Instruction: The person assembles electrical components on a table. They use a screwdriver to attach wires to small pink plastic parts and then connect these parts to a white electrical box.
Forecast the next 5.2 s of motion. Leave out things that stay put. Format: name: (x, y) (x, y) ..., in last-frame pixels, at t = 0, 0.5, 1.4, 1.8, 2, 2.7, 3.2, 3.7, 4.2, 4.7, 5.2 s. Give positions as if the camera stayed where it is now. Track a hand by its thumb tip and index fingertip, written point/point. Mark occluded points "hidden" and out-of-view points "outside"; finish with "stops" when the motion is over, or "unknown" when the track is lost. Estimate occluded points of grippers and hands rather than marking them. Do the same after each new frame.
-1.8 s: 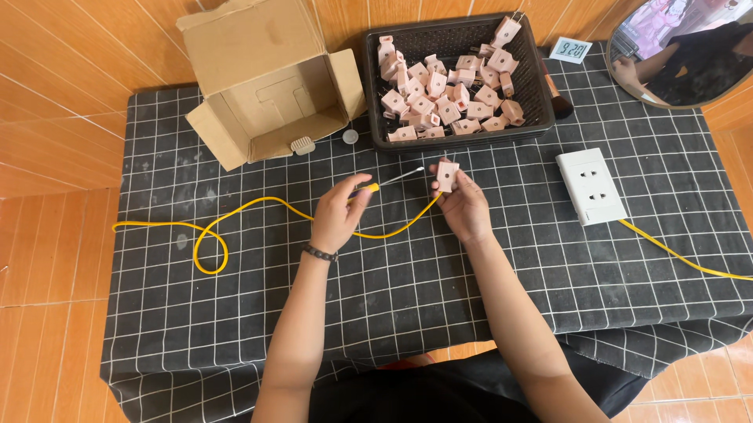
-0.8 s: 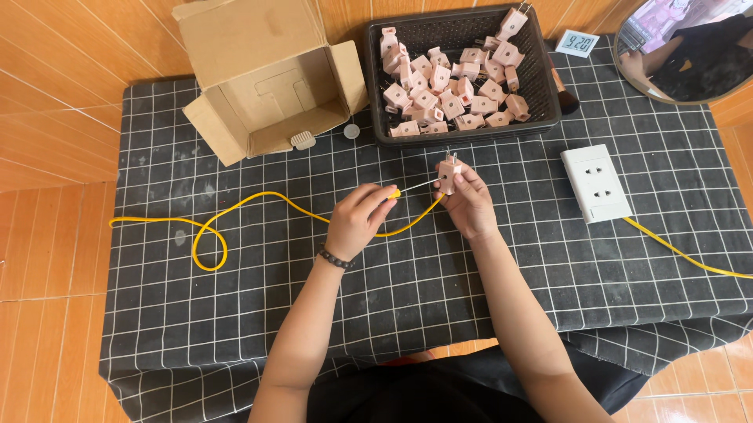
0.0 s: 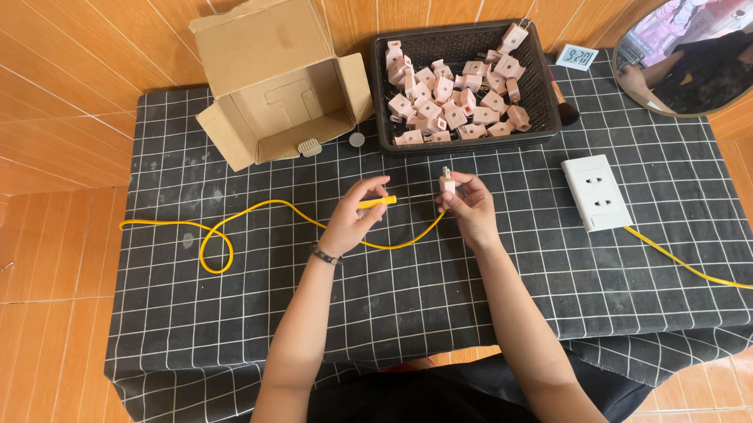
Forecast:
pink ribbed plug half: (451, 186) (456, 185) (450, 187) (449, 187) (452, 185) (453, 186) (451, 187) (447, 188) (459, 190) (462, 193) (467, 194)
left hand: (383, 204)/(386, 179) (384, 201)/(390, 184) (384, 197)/(387, 178) (380, 194)/(386, 179) (388, 202)/(387, 173) (391, 208)/(385, 173) (388, 201)/(388, 175) (382, 193)/(384, 181) (389, 196)/(392, 188) stops

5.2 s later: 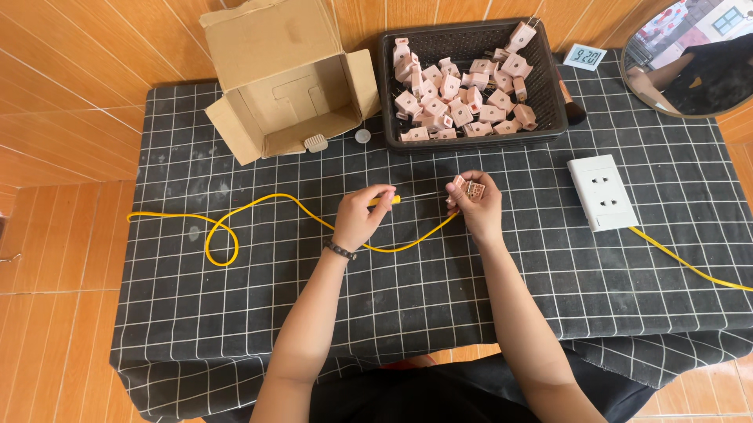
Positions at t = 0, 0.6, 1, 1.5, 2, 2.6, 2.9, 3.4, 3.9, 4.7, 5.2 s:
yellow-handled screwdriver: (398, 199) (398, 199) (403, 199) (414, 218) (410, 208) (403, 204) (425, 225) (410, 209) stops
pink plug cover half: (455, 187) (444, 205) (448, 194) (431, 188) (417, 193) (386, 181) stops
pink ribbed plug half: (473, 190) (463, 195) (467, 193) (452, 204) (439, 211) (445, 209) (461, 201) (493, 181) (507, 188) stops
metal plug prong: hidden hidden hidden hidden hidden hidden (453, 189) (429, 163) stops
metal plug prong: hidden hidden hidden hidden hidden hidden (447, 187) (424, 163) stops
left hand: (393, 191)/(397, 189) (394, 192)/(398, 188) (399, 198)/(404, 188) (418, 217)/(422, 202) (402, 209)/(413, 195) (404, 208)/(411, 193) (418, 229)/(436, 213) (408, 211)/(420, 198) stops
right hand: (446, 179)/(458, 172) (440, 188)/(442, 182) (447, 180)/(446, 178) (443, 188)/(434, 173) (427, 202)/(420, 175) (435, 197)/(428, 170) (461, 177)/(456, 153) (485, 179)/(498, 145) (489, 176)/(503, 153) (450, 186)/(458, 178) (450, 185)/(453, 182)

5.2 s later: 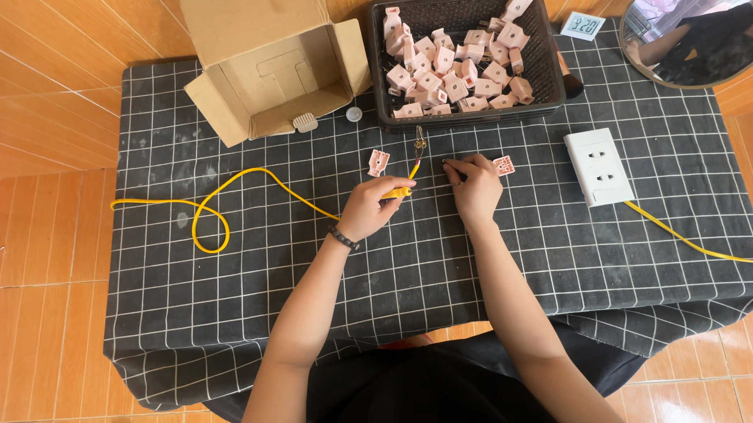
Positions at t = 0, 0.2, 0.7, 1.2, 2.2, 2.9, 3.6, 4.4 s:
yellow-handled screwdriver: (408, 192) (409, 192) (409, 193) (410, 195) (397, 177) (392, 182) stops
metal plug prong: (422, 140) (422, 140) (422, 140) (422, 140) (444, 158) stops
metal plug prong: (418, 140) (418, 140) (418, 140) (418, 140) (438, 152) stops
left hand: (400, 196)/(413, 183) (401, 196)/(414, 184) (401, 196)/(413, 185) (403, 198)/(417, 187) (400, 189)/(402, 167) (392, 186)/(401, 175) (389, 180)/(394, 160) (387, 174)/(391, 171)
right hand: (444, 164)/(447, 161) (429, 170)/(432, 166) (427, 170)/(435, 161) (421, 174)/(424, 170) (453, 158)/(449, 156) (451, 157)/(447, 154) stops

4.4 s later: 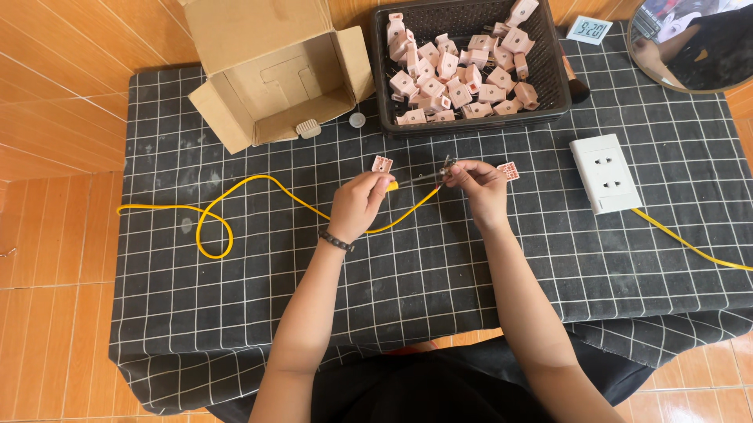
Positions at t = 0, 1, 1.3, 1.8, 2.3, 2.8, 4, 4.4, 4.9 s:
yellow-handled screwdriver: (395, 184) (414, 208) (413, 206) (413, 206) (416, 211) (411, 203) (394, 187) stops
metal plug prong: (446, 163) (440, 161) (434, 156) (434, 156) (442, 164) (452, 178) stops
left hand: (391, 182)/(396, 178) (409, 210)/(415, 198) (408, 208)/(413, 194) (408, 209)/(413, 194) (411, 213)/(418, 200) (413, 206)/(414, 192) (387, 185)/(394, 181) stops

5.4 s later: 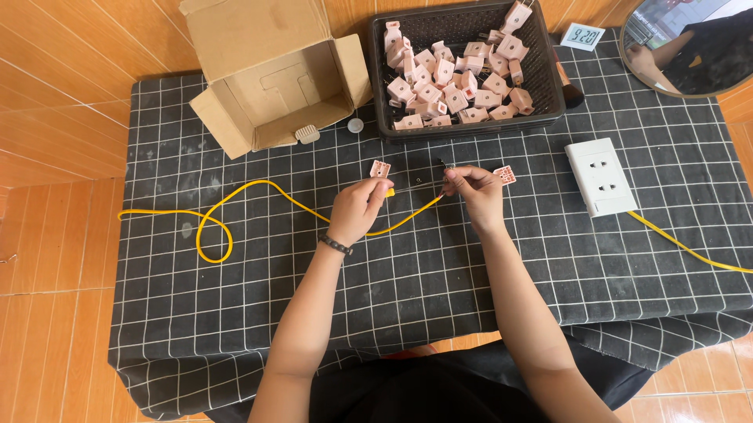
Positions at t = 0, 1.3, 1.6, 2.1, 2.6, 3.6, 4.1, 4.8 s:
yellow-handled screwdriver: (392, 192) (412, 221) (411, 211) (416, 227) (413, 224) (397, 215) stops
pink ribbed plug half: (504, 175) (504, 175) (504, 175) (504, 175) (504, 175) (504, 175) (498, 177) (460, 165)
metal plug prong: (449, 182) (459, 170) (458, 169) (457, 170) (447, 174) (420, 207) (415, 201) (416, 200)
left hand: (388, 185)/(394, 183) (411, 226)/(414, 216) (408, 218)/(413, 206) (414, 233)/(421, 227) (409, 227)/(418, 224) (407, 204)/(412, 202) stops
right hand: (446, 167)/(444, 168) (466, 158)/(462, 159) (469, 156)/(463, 158) (468, 155)/(461, 159) (452, 163)/(448, 163) (420, 198)/(418, 180) (481, 181)/(507, 158) (479, 163)/(461, 149)

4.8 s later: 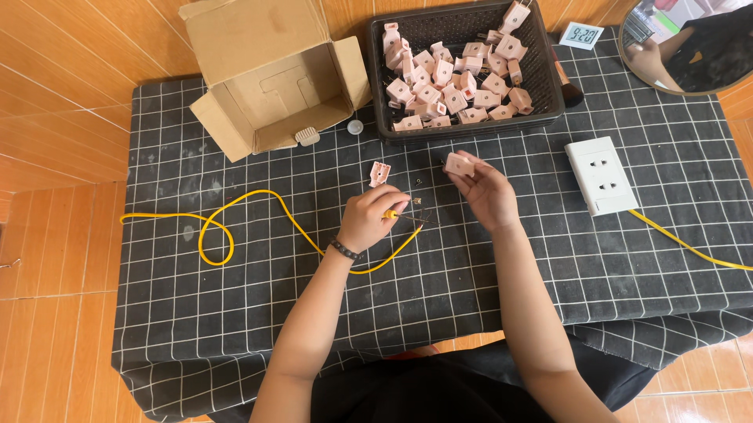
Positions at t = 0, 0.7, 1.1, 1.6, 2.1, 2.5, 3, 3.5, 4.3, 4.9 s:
pink ribbed plug half: (459, 166) (452, 158) (444, 189) (445, 177) (430, 189) (422, 199) (420, 200) (423, 198) (450, 175) (452, 173)
metal plug prong: (415, 201) (415, 199) (416, 201) (415, 200) (415, 197) (412, 199) (412, 199) (413, 193) (448, 169) (455, 166)
right hand: (478, 163)/(460, 149) (472, 162)/(456, 151) (441, 176)/(458, 193) (451, 169)/(450, 170) (424, 199)/(419, 181) (413, 209)/(410, 193) (412, 206)/(409, 193) (417, 198)/(415, 191) (446, 167)/(445, 164) (449, 165)/(450, 160)

